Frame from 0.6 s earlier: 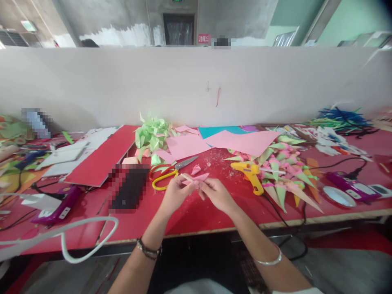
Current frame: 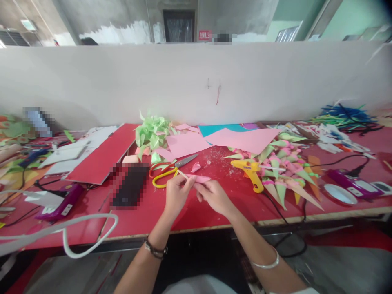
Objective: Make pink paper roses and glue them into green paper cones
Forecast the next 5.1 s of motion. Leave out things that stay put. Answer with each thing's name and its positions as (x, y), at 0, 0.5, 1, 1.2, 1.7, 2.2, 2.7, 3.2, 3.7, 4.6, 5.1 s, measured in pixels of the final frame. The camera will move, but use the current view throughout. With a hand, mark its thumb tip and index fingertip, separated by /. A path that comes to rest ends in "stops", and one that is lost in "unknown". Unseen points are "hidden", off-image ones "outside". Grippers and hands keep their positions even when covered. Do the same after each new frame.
small pink paper piece: (198, 179) (196, 178) (199, 179) (197, 181) (198, 183) (203, 189) (200, 192) (201, 189) (199, 185) (200, 189) (197, 191)
thin wooden stick: (200, 186) (201, 189) (202, 189) (203, 190) (206, 190) (211, 194) (211, 193) (214, 194) (213, 191) (221, 192) (222, 187)
left hand: (194, 177)/(194, 186) (191, 176)/(192, 189) (192, 177)/(191, 192) (192, 176)/(192, 193) (193, 177)/(190, 194) (197, 184)/(189, 198) (194, 181)/(185, 197) (192, 179)/(188, 198) (192, 181)/(192, 186) (195, 192)/(186, 201) (195, 191)/(186, 208)
right hand: (195, 183)/(191, 192) (197, 185)/(196, 195) (195, 183)/(190, 181) (196, 184)/(192, 185) (198, 188)/(193, 186) (197, 195)/(193, 198) (197, 191)/(192, 190) (198, 191)/(195, 195) (196, 187)/(198, 195) (197, 192)/(199, 198) (199, 192)/(200, 193)

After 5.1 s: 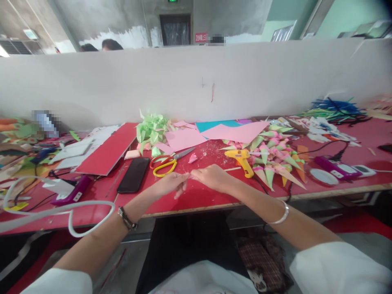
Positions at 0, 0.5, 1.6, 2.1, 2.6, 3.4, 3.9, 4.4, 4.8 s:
small pink paper piece: (192, 175) (192, 176) (201, 178) (201, 179) (200, 179) (194, 176) (194, 176) (204, 179) (205, 183)
thin wooden stick: (214, 171) (215, 171) (218, 179) (217, 181) (217, 180) (210, 177) (209, 178) (220, 182) (223, 184)
left hand: (190, 174)/(182, 189) (189, 174)/(181, 188) (130, 186)/(125, 172) (130, 186)/(124, 172) (129, 185)/(124, 171) (129, 186)/(122, 172) (132, 179)/(125, 173) (140, 186)/(122, 170) (130, 187)/(122, 178)
right hand: (194, 176)/(195, 178) (193, 177)/(196, 178) (202, 178)/(202, 179) (201, 180)/(199, 180) (201, 179)/(198, 179) (195, 176)/(191, 176) (193, 177)/(191, 177) (204, 179)/(203, 180) (206, 181)/(204, 181)

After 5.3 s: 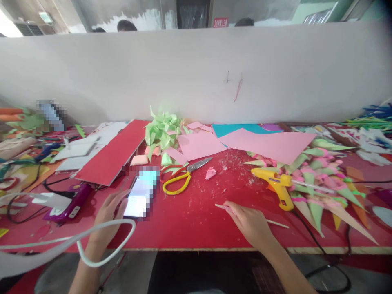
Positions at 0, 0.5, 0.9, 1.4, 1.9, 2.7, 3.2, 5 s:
left hand: (126, 200)/(129, 192) (129, 202)/(135, 193) (126, 200)/(131, 191) (130, 202)/(133, 189) (128, 207)/(135, 198) (122, 214)/(133, 208) (126, 214)/(135, 203) unknown

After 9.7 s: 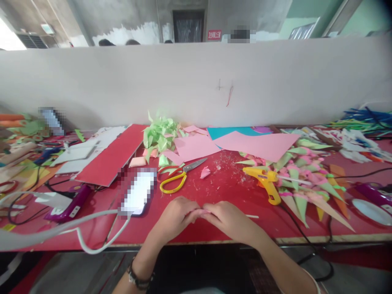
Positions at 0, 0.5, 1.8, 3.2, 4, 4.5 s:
small pink paper piece: (201, 212) (203, 212) (199, 207) (199, 209) (199, 214) (169, 202)
thin wooden stick: (225, 214) (229, 214) (227, 210) (229, 206) (228, 208) (237, 201)
left hand: (202, 211)/(198, 220) (205, 213)/(199, 216) (198, 206)/(188, 225) (198, 210)/(189, 227) (200, 214)/(197, 215) (172, 201)/(169, 200)
right hand: (201, 212)/(205, 221) (205, 213)/(207, 220) (202, 211)/(206, 211) (207, 210)/(211, 211) (204, 214)/(206, 213) (226, 200)/(217, 189)

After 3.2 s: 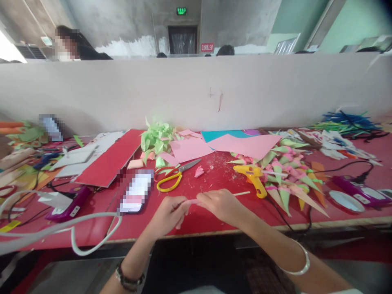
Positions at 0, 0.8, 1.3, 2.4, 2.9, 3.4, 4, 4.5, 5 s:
small pink paper piece: (192, 202) (193, 207) (165, 197) (177, 201) (187, 204) (188, 206) (189, 206) (187, 206) (187, 203)
thin wooden stick: (219, 198) (218, 200) (228, 195) (226, 189) (227, 192) stops
left hand: (190, 201)/(183, 217) (193, 206)/(191, 208) (168, 196)/(165, 196) (179, 202)/(181, 198) (188, 208)/(189, 195) (185, 205)/(190, 196) (183, 207)/(189, 192) (183, 205)/(187, 197) (184, 205)/(183, 206)
right hand: (199, 202)/(204, 204) (197, 207)/(199, 207) (218, 195)/(210, 186) (227, 192)/(222, 182) (192, 211)/(191, 199) (192, 210)/(190, 205) (193, 207)/(191, 205) (188, 213)/(191, 208) (190, 210)/(190, 206)

